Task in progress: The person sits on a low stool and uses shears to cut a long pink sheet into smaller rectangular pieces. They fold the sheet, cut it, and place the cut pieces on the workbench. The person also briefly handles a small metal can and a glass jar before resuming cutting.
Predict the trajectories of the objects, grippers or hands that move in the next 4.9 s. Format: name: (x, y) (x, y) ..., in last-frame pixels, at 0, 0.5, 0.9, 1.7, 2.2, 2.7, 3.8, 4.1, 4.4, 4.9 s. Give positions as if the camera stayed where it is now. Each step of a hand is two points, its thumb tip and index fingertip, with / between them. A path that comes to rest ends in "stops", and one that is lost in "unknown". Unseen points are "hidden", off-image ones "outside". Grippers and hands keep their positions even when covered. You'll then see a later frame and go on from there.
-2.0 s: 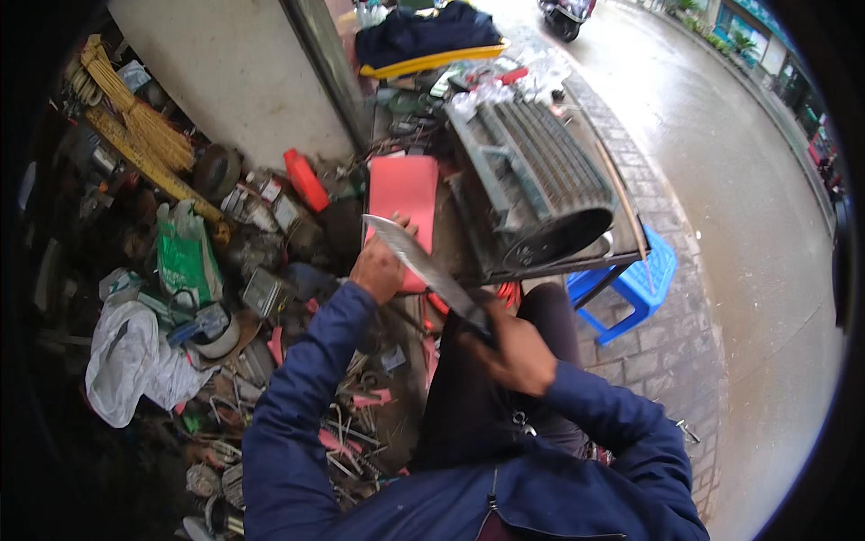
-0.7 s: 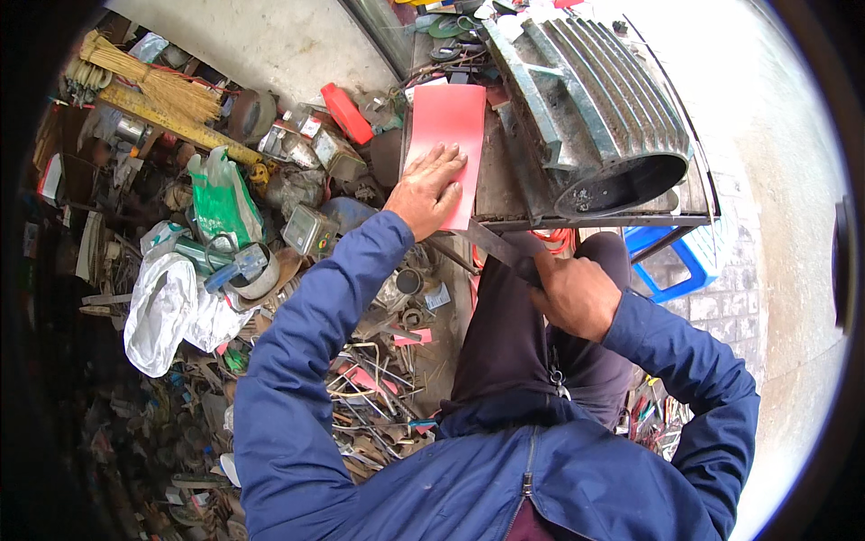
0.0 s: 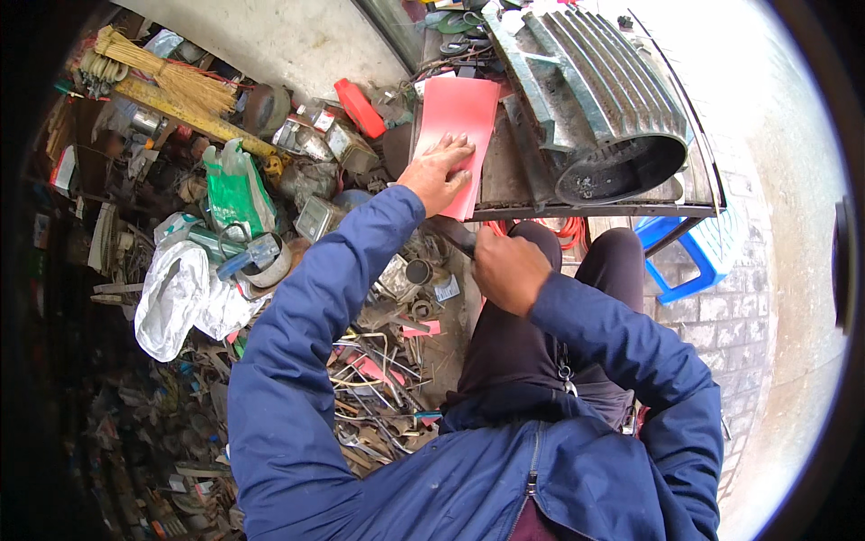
large knife with black handle: (457, 235) (490, 309) (756, 176) (685, 112) (700, 125) hidden hidden hidden hidden hidden
folded pink paper sheet: (453, 146) (457, 142) (450, 142) (448, 143) (429, 142) (381, 300) (355, 354) (341, 351) (324, 366) (346, 374)
pink paper piece: hidden hidden hidden hidden hidden (450, 217) (466, 291) (454, 296) (461, 304) (462, 308)
left hand: (465, 175)/(470, 145) (454, 168)/(461, 149) (448, 164)/(407, 125) (448, 158)/(402, 131) (418, 141)/(418, 129) (429, 287)/(432, 266) (388, 351)/(383, 345) (366, 354)/(358, 353) (343, 371)/(341, 369) (368, 377)/(372, 374)
right hand: (479, 262)/(489, 251) (530, 347)/(542, 331) (750, 227)/(753, 230) (694, 147)/(705, 137) (559, 265)/(556, 248) (469, 293)/(465, 287) (480, 281)/(482, 283) (467, 284)/(470, 287) (470, 290)/(475, 294) (471, 293)/(480, 296)

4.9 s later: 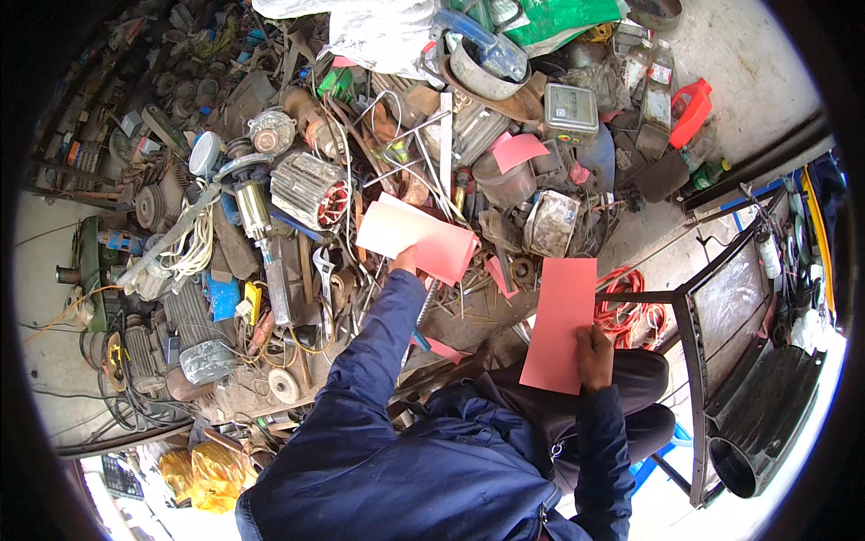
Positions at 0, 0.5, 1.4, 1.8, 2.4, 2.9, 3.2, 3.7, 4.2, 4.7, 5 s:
small pink paper rectangle: (519, 150) (519, 150) (519, 150) (519, 150) (519, 150) (521, 148) (545, 166) (549, 208) (594, 220) stops
left hand: (410, 244)/(414, 244) (411, 261)/(417, 263) (423, 265)/(429, 265) (426, 274)/(428, 271) (434, 263)/(428, 263) (516, 161)/(509, 155) (511, 168)/(512, 168) (545, 240)/(547, 227) (558, 268)/(569, 256) stops
right hand: (581, 330)/(578, 338) (581, 331)/(577, 338) (580, 332)/(577, 338) (581, 331)/(577, 335) (578, 330)/(574, 332) (578, 328)/(570, 335) (580, 327)/(570, 336) (578, 335)/(565, 329) (572, 331)/(558, 326) stops

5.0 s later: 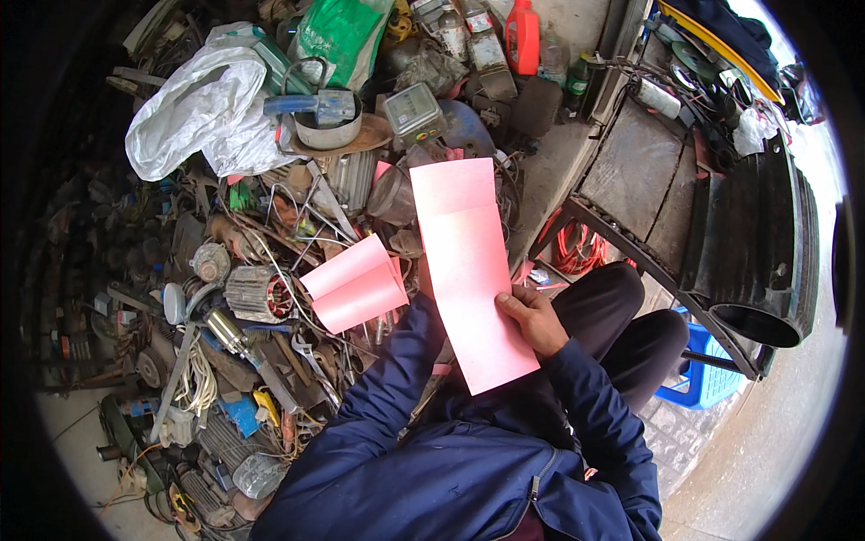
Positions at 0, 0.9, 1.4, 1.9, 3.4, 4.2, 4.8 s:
pink paper piece: (477, 299) (477, 300) (503, 306) (508, 303) (604, 287) (589, 290) (599, 290)
small pink paper rectangle: (453, 188) (454, 188) (386, 212) (378, 187) stops
left hand: (457, 251)/(465, 238) (460, 251)/(468, 242) (390, 239)/(394, 242) (376, 206)/(388, 209) (557, 293)/(577, 300) (572, 294)/(575, 279) (583, 293)/(586, 282)
right hand: (499, 295)/(487, 295) (498, 297)/(487, 297) (522, 302)/(511, 300) (526, 302)/(517, 301) (624, 321)/(619, 326) (623, 303)/(616, 321) (631, 304)/(623, 327)

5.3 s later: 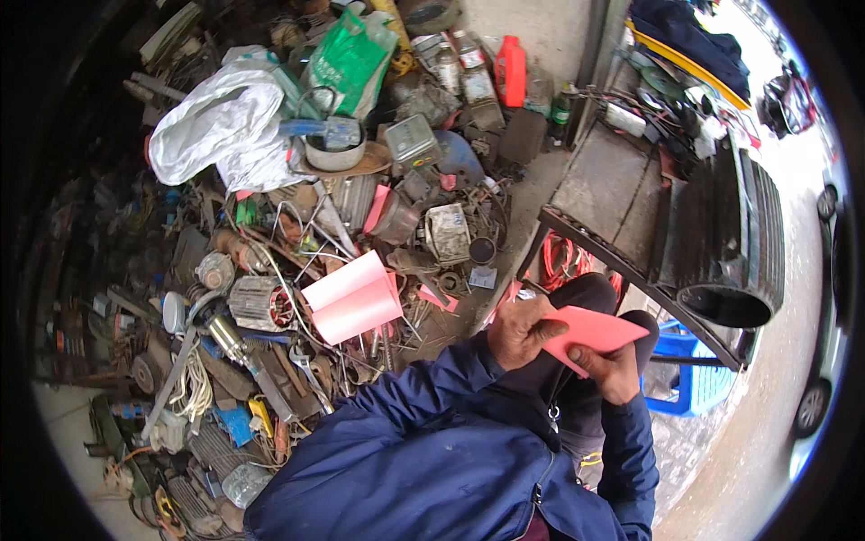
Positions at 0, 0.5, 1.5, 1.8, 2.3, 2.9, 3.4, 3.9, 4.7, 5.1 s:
large knife with black handle: hidden hidden (759, 300) (759, 300) (759, 300) (759, 300) (763, 292) (770, 278) (627, 327) (628, 321)
pink paper piece: (589, 335) (576, 336) (561, 335) (582, 336) (595, 188) (598, 195) (596, 193) (596, 187) (600, 197) (584, 202)
left hand: (567, 325)/(560, 313) (557, 364)/(553, 370) (544, 357)/(545, 355) (571, 351)/(572, 345) (559, 197)/(541, 207) (588, 200)/(606, 193) (585, 198)/(599, 195) (585, 186)/(591, 183) (590, 198)/(604, 196) (581, 204)/(593, 201)
right hand: (573, 350)/(576, 327) (572, 355)/(567, 343) (597, 395)/(588, 385) (584, 371)/(573, 361) (603, 222)/(606, 231) (603, 243)/(609, 251) (754, 337)/(755, 338) (762, 322)/(760, 322) (633, 398)/(659, 371) (629, 389)/(649, 370)

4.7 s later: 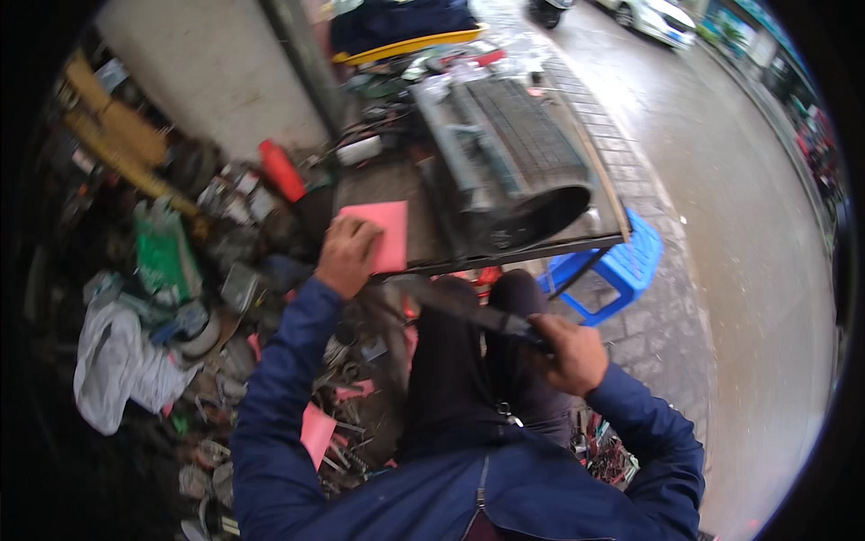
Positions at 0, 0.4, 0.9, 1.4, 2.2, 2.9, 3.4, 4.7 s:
large knife with black handle: (470, 312) (473, 304) (462, 296) (419, 284) (468, 349) (586, 186) stops
pink paper piece: (374, 237) (364, 252) (366, 250) (366, 250) (363, 250) (364, 243) (333, 216) (515, 305)
left hand: (368, 243)/(376, 233) (363, 255)/(369, 246) (375, 252)/(364, 241) (392, 254)/(359, 243) (380, 252)/(356, 238) (358, 268)/(362, 256) (303, 244)/(306, 230) (483, 341)/(480, 342)
right hand: (530, 355)/(531, 318) (524, 350)/(528, 322) (511, 330)/(515, 303) (448, 313)/(464, 293) (522, 385)/(534, 357) (593, 206)/(603, 204) (609, 244)/(603, 216) (531, 347)/(532, 349)

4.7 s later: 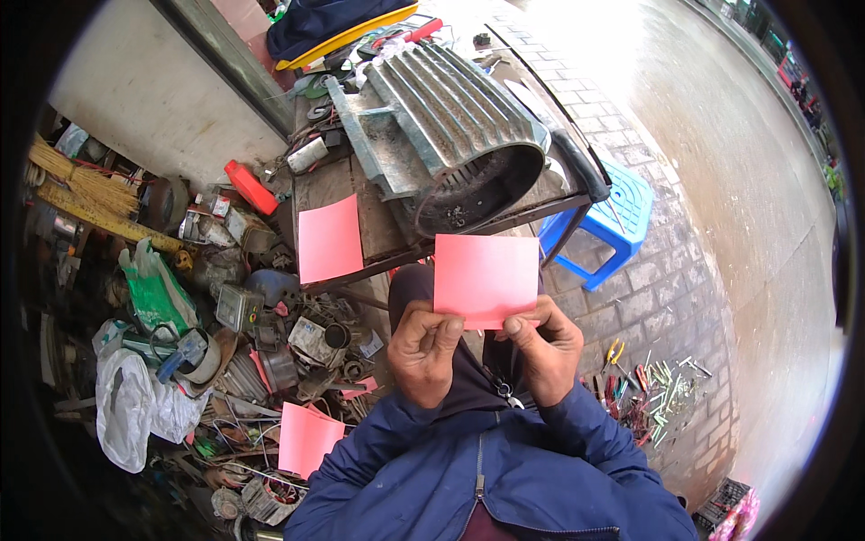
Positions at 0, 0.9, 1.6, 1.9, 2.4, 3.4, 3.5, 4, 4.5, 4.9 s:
pink paper piece: (487, 280) (486, 272) (488, 266) (487, 264) (501, 268) (546, 72) (546, 74) (522, 56) (557, 103) (575, 143)
finned metal motor housing: (443, 135) (443, 135) (443, 135) (443, 135) (443, 135) (434, 131) (434, 135) (431, 156) (441, 136) (469, 130)
left hand: (457, 323)/(453, 324) (477, 292)/(477, 288) (473, 283)/(475, 283) (471, 281)/(475, 281) (474, 287)/(476, 283) (329, 101)/(344, 74) (323, 110)/(354, 74) (337, 145)/(329, 106) (352, 66)/(379, 47) (440, 31)/(419, 23)
right hand: (510, 325)/(513, 326) (515, 302)/(518, 306) (508, 299)/(511, 307) (506, 297)/(506, 298) (512, 304)/(508, 296) (518, 95)/(511, 83) (516, 94)/(510, 83) (505, 85)/(496, 84) (527, 109)/(524, 106) (557, 134)/(552, 137)

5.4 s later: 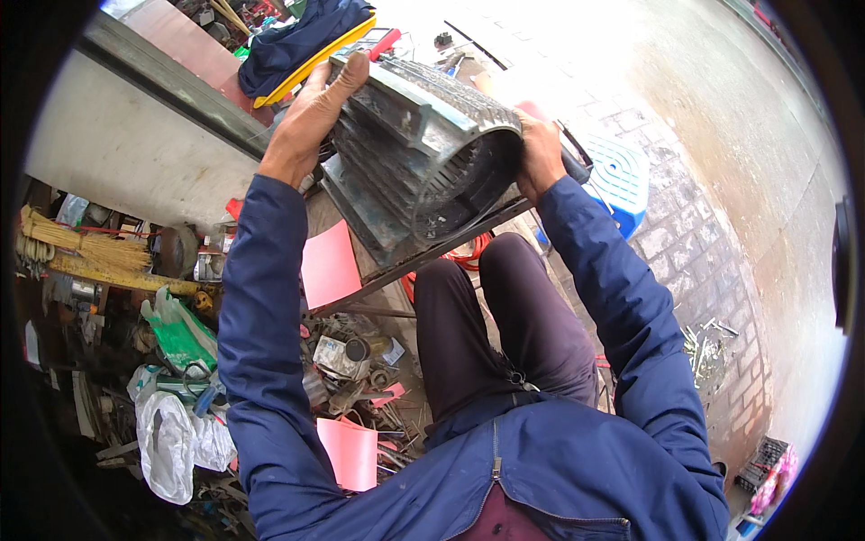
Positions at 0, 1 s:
pink paper piece: (532, 114) (495, 214)
left hand: (358, 62)/(344, 60) (448, 283)/(443, 254)
right hand: (509, 111)/(500, 113) (487, 243)/(483, 229)

